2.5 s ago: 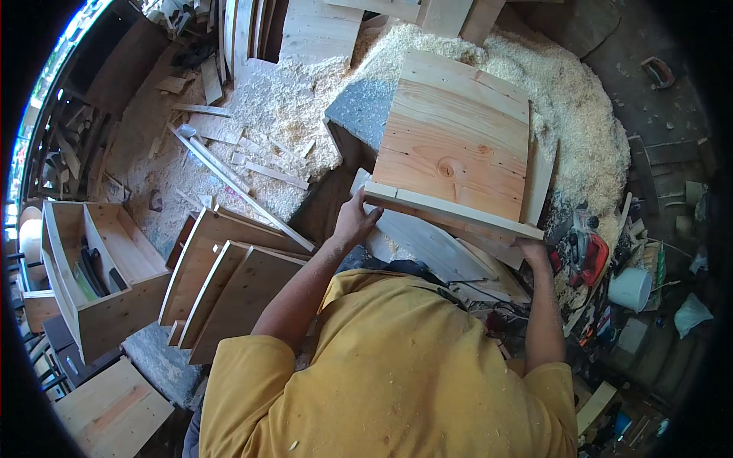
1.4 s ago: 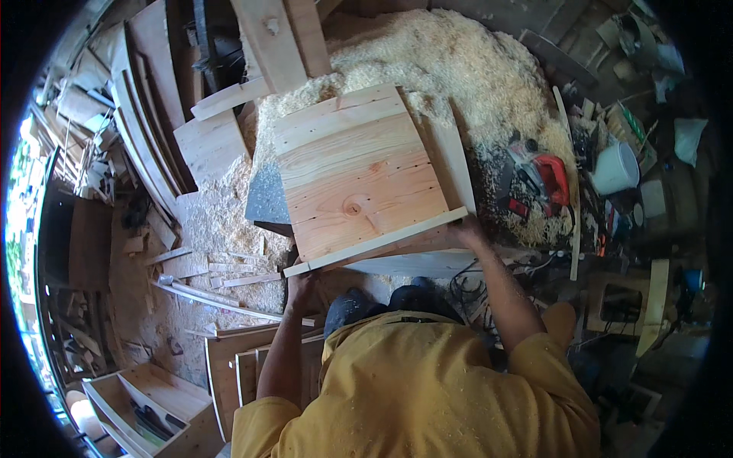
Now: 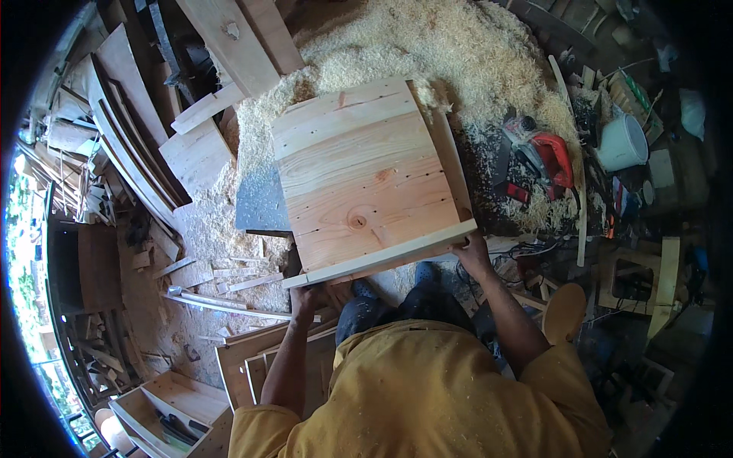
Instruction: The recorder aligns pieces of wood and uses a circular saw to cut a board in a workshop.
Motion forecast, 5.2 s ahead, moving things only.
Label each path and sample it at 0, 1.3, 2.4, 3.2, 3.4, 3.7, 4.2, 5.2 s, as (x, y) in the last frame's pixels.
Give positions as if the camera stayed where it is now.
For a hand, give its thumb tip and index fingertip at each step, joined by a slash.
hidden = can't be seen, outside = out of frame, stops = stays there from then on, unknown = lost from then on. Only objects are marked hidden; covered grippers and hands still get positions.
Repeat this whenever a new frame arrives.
short pale wooden board: (380, 256) (407, 203) (264, 208) (262, 191) stops
wide knotty pine panel: (362, 172) (362, 172) (408, 161) (392, 160) (398, 164) (404, 170) stops
left hand: (320, 282)/(318, 273) (341, 249)/(328, 231) (256, 276)/(259, 271) (339, 221)/(318, 209) (347, 221)/(321, 209) (362, 236)/(329, 215) (374, 262)/(375, 227) (365, 257)/(373, 227)
right hand: (451, 245)/(458, 225) (473, 210)/(490, 182) (473, 210)/(484, 196) (474, 218)/(482, 207) (478, 223)/(485, 210) (484, 229)/(487, 223) (483, 222)/(485, 228) (486, 199)/(486, 209)

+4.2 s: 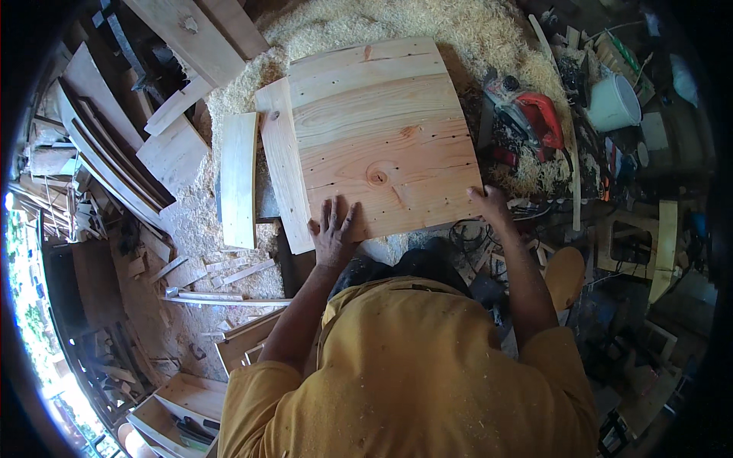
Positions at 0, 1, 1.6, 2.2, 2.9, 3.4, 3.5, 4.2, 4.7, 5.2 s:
left hand: (359, 240)/(356, 204) (349, 236)/(353, 204) (352, 241)/(348, 206) (341, 228)/(304, 209) (338, 254)/(320, 224) (336, 233)/(318, 198) (337, 234)/(319, 199) (338, 233)/(317, 198) (329, 230)/(306, 202) (253, 219)/(228, 210)
right hand: (469, 190)/(473, 195) (471, 165)/(472, 175) (468, 169)/(478, 176) (460, 174)/(460, 175) (456, 195)/(465, 195) (454, 174)/(460, 171) (456, 179)/(461, 175) (469, 195)/(464, 193) (475, 195)/(471, 195) (480, 252)/(478, 256)

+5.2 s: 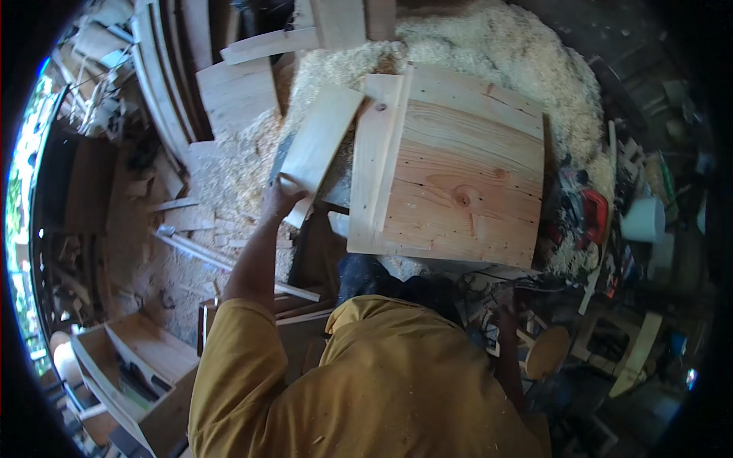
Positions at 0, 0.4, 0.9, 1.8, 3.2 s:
left hand: (307, 194)/(282, 174) (303, 178)/(289, 165) (403, 252)/(408, 212) (410, 246)/(413, 209) unknown
right hand: (501, 307)/(497, 310) (449, 354)/(451, 350) (462, 333)/(463, 328) (517, 242)/(519, 235) (488, 194)/(502, 174)

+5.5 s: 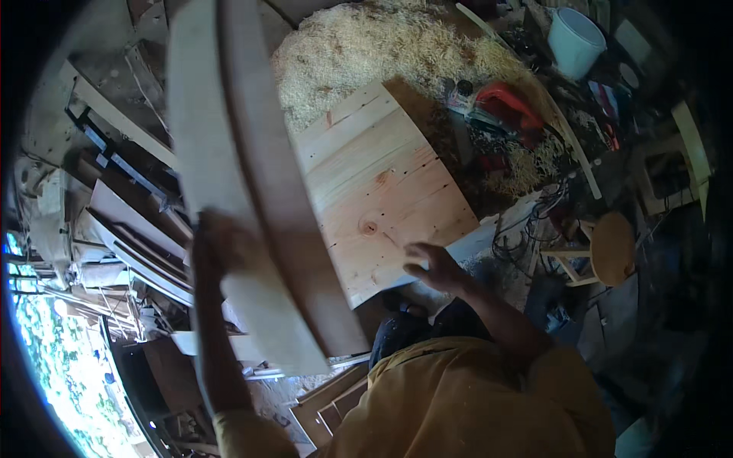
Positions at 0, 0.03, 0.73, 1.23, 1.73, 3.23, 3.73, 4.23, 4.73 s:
long wooden saw guide jig: (252, 189) (272, 190) (397, 201) (391, 194) (396, 197) (387, 185) stops
left hand: (198, 218)/(217, 214) (216, 217)/(238, 215) (366, 209)/(378, 219) (370, 219)/(355, 209) (378, 231)/(357, 202) (375, 224)/(352, 202) unknown
right hand: (406, 264)/(408, 241) (411, 275)/(411, 254) (478, 277)/(479, 280) (478, 249)/(480, 255) (472, 234)/(473, 238) (478, 237)/(478, 229) stops

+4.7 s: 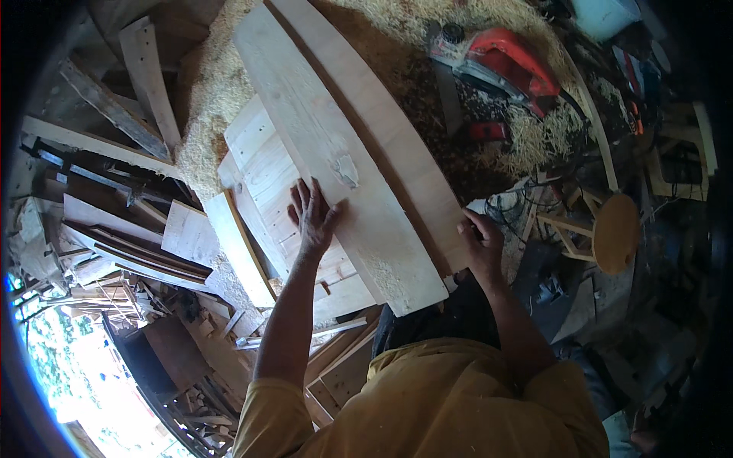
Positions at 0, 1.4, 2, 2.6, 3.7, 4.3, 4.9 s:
long wooden saw guide jig: (355, 155) (361, 157) (345, 145) (326, 141) (347, 141) (349, 135) (285, 37)
try square with red handle: (460, 119) (460, 119) hidden hidden (460, 186) (625, 219) hidden
left hand: (339, 206)/(310, 181) (339, 208)/(308, 183) (357, 196)/(324, 179) (346, 194)/(322, 175) (344, 199)/(315, 178) (337, 196)/(310, 177) (335, 163)/(313, 153)
right hand: (462, 224)/(465, 211) (458, 230)/(460, 209) (492, 151)/(489, 129) (484, 144)/(478, 127) (487, 235)/(485, 202) (609, 279)/(614, 230) (686, 226)/(687, 189)

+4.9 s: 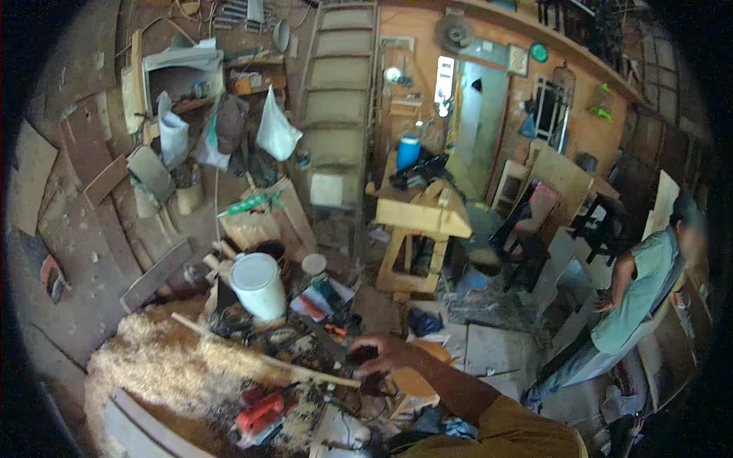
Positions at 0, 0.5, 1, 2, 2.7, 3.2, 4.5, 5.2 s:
long wooden saw guide jig: (143, 433) (143, 433) outside outside outside outside outside outside
red electric planer: (262, 417) (262, 417) (262, 417) (262, 417) (262, 417) (262, 417) (252, 422) (238, 388)
try square with red handle: (341, 353) (313, 327) (292, 316) (288, 331) stops
right hand: (358, 372)/(349, 351) (320, 358)/(316, 343) (303, 334)/(299, 324) outside outside outside (270, 415)/(257, 399) (245, 386)/(243, 372)

